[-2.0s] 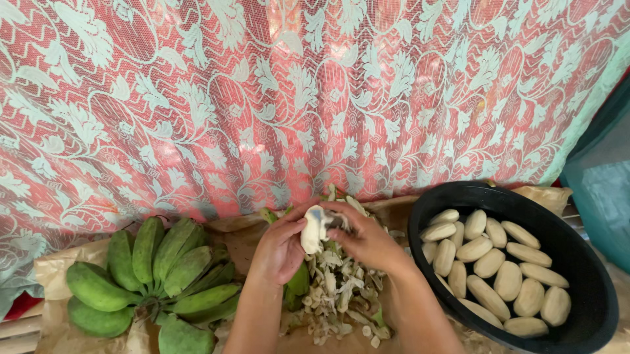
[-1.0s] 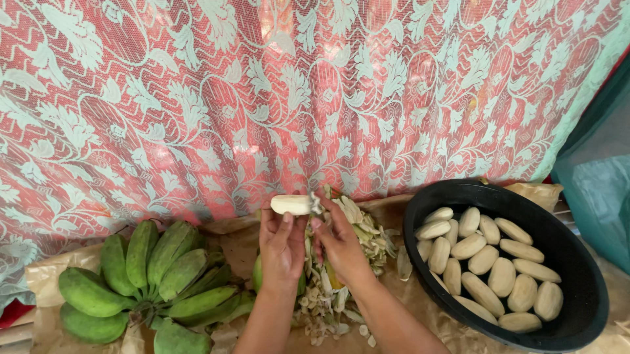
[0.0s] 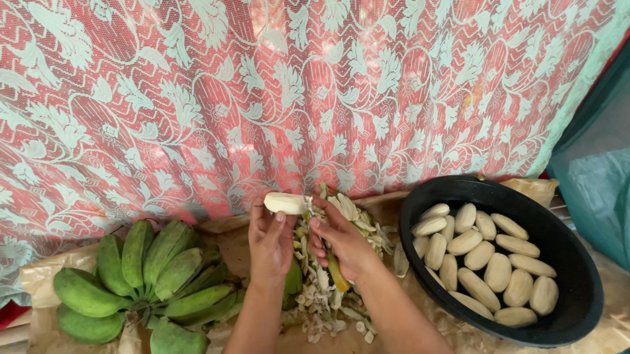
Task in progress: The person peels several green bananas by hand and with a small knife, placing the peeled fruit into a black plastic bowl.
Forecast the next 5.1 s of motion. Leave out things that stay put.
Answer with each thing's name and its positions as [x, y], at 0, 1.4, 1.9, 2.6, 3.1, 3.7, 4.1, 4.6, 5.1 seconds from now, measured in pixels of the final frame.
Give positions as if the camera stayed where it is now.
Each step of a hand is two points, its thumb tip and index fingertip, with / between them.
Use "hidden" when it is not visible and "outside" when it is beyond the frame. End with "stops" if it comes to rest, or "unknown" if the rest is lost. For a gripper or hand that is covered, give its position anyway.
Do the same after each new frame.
peeled pale banana: [285, 204] [278, 214] [299, 225] [299, 229] [296, 225] [294, 225] [295, 225] [297, 225] [300, 228]
small yellow-handled knife: [326, 246] [318, 228] [323, 226] [332, 226] [325, 221] [327, 225] [323, 236] [325, 229] [333, 224]
left hand: [282, 214]/[271, 192] [253, 204]/[272, 197] [286, 207]/[296, 196] [292, 213]/[301, 205] [283, 210]/[296, 203] [282, 214]/[292, 203] [282, 216]/[291, 203] [286, 218]/[293, 202] [291, 220]/[297, 204]
right hand: [313, 221]/[309, 203] [309, 241]/[303, 198] [309, 240]/[307, 197] [318, 238]/[306, 204] [312, 233]/[312, 192] [312, 237]/[309, 200] [305, 251]/[304, 201] [312, 242]/[306, 202] [320, 232]/[311, 202]

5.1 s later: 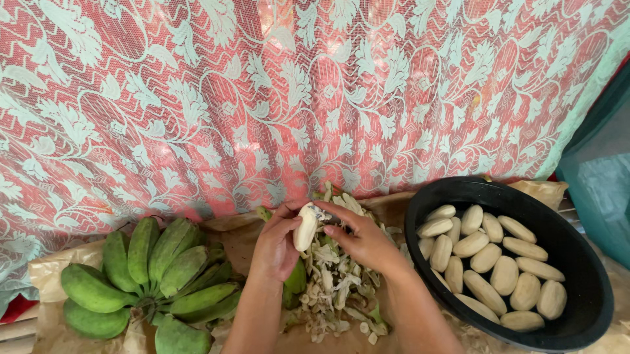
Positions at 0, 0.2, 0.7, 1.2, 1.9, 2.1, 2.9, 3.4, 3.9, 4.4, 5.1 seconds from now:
peeled pale banana: [306, 227] [307, 227] [293, 213] [299, 219] [306, 224] [304, 225] [452, 239] stops
small yellow-handled knife: [340, 223] [342, 220] [324, 246] [330, 237] [335, 222] [335, 239] [371, 210] [333, 230] [325, 255] [331, 236] [317, 249]
green banana with dark blemish: hidden hidden hidden hidden hidden hidden hidden [286, 261] [276, 247] [269, 203] [192, 211]
left hand: [297, 219]/[303, 203] [300, 220]/[306, 203] [274, 209]/[289, 187] [288, 218]/[300, 190] [292, 221]/[305, 198] [294, 222]/[306, 199] [342, 183]/[332, 158] [287, 266]/[259, 239] [290, 260]/[276, 228] [285, 208]/[258, 194] [164, 205]/[160, 198]
right hand: [326, 231]/[317, 201] [329, 228]/[321, 201] [312, 259]/[311, 206] [312, 249]/[317, 198] [322, 241]/[333, 192] [323, 254]/[328, 198] [355, 212]/[364, 189] [321, 251]/[324, 215] [308, 257]/[300, 231] [306, 239]/[315, 221] [295, 249]/[292, 230]

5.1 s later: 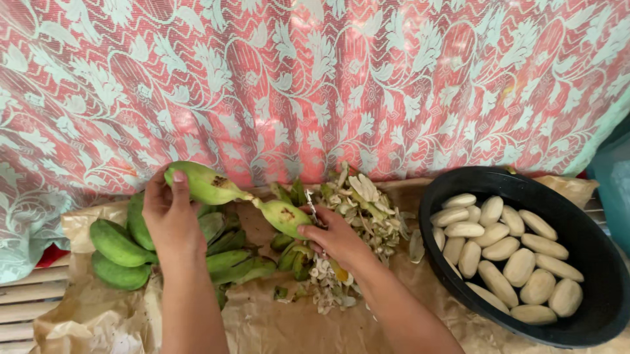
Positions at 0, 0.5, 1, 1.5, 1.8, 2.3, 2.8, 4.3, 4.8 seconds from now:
small yellow-handled knife: [322, 231] [330, 228] [341, 219] [351, 217] [349, 222] [395, 211] [355, 195] [364, 216] [331, 226]
green banana with dark blemish: [204, 184] [257, 204] [305, 193] [310, 195] [305, 196] [319, 233] [315, 212] [324, 202] [297, 187]
short green banana: [285, 217] [294, 231] hidden hidden hidden hidden hidden hidden hidden
left hand: [177, 176]/[174, 169] [238, 208]/[233, 196] [301, 192]/[292, 180] [315, 194]/[298, 178] [285, 187]/[302, 178] [319, 221]/[318, 187] [315, 211]/[314, 193] [326, 211]/[323, 187] [278, 181]/[293, 171]
right hand: [300, 229]/[299, 212] [325, 209]/[318, 196] [328, 218]/[332, 191] [344, 199]/[347, 205] [341, 202]/[344, 210] [390, 177]/[389, 179] [331, 195]/[359, 157] [355, 186]/[341, 188] [318, 223]/[323, 194]

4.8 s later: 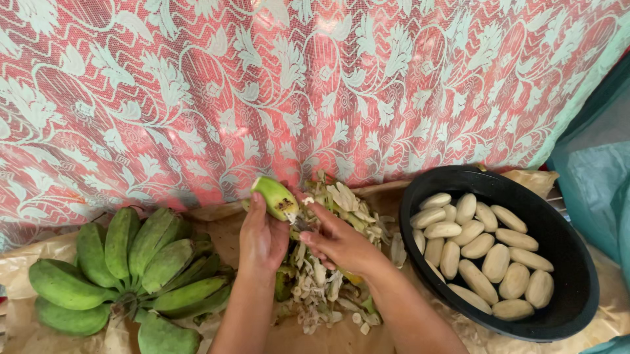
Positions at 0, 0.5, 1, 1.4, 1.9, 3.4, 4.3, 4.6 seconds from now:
small yellow-handled knife: [317, 238] [318, 232] [322, 237] [330, 236] [326, 238] [327, 242] [332, 227] [315, 228]
green banana with dark blemish: [276, 199] [276, 203] [285, 207] [287, 206] [289, 203] [291, 200] [268, 198] [284, 201]
left hand: [255, 194]/[270, 181] [257, 199]/[269, 187] [268, 202]/[273, 188] [269, 200]/[276, 186] [287, 204]/[288, 190] [281, 205]/[281, 182] [248, 203]/[254, 182] [267, 206]/[265, 185]
right hand: [303, 237]/[305, 203] [303, 221]/[298, 207] [303, 221]/[298, 196] [313, 212]/[301, 196] [308, 216]/[301, 191] [307, 224]/[303, 189] [313, 221]/[314, 190] [304, 231]/[302, 194]

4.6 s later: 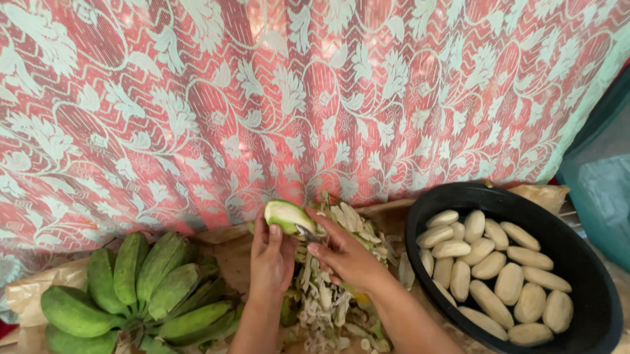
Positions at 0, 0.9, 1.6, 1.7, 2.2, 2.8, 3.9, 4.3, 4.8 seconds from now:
small yellow-handled knife: [320, 245] [331, 256] [346, 256] [348, 254] [318, 252] [318, 236] [341, 262] [343, 256] [347, 252]
green banana with dark blemish: [289, 218] [297, 220] [289, 229] [290, 235] [281, 219] [286, 221] [294, 221] [302, 224] [301, 224]
left hand: [273, 223]/[271, 203] [295, 224]/[283, 202] [285, 231]/[277, 199] [284, 234]/[281, 199] [268, 223]/[260, 207] [272, 225]/[265, 212] [290, 220]/[284, 200] [305, 229]/[293, 204] [299, 232]/[292, 202]
right hand: [309, 248]/[307, 211] [312, 239]/[307, 212] [323, 237]/[310, 220] [327, 239]/[311, 221] [305, 253]/[303, 216] [309, 244]/[307, 213] [315, 243]/[307, 215] [322, 235]/[313, 210] [328, 231]/[316, 216]

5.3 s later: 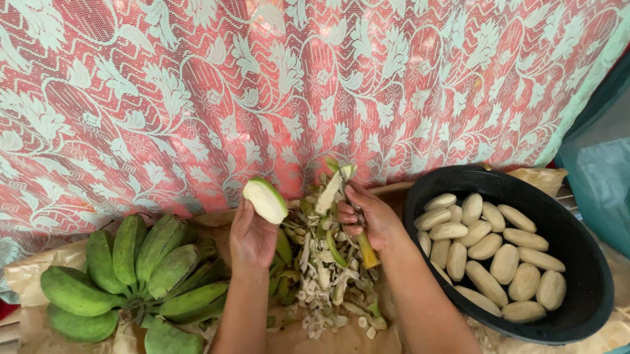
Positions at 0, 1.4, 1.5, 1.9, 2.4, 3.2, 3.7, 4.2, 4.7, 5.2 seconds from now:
small yellow-handled knife: [360, 221] [339, 243] [342, 237] [343, 235] [324, 239] [365, 222] [334, 240] [348, 240] [336, 241] [351, 236]
green banana with dark blemish: [266, 201] [303, 211] [304, 212] [297, 214] [287, 202] [279, 201] [302, 207] [303, 207] [301, 207] [299, 210]
left hand: [249, 203]/[255, 180] [294, 216]/[298, 191] [297, 218]/[299, 194] [283, 216]/[291, 194] [272, 209]/[273, 192] [273, 203]/[271, 188] [307, 215]/[297, 198] [308, 220]/[298, 197] [307, 215]/[298, 198] [294, 217]/[294, 194]
right hand: [348, 188]/[341, 185] [320, 216]/[311, 199] [324, 214]/[314, 199] [330, 212]/[315, 202] [311, 220]/[304, 197] [351, 192]/[344, 179] [316, 222]/[312, 194] [330, 214]/[318, 197] [319, 220]/[311, 198] [335, 211]/[319, 199]

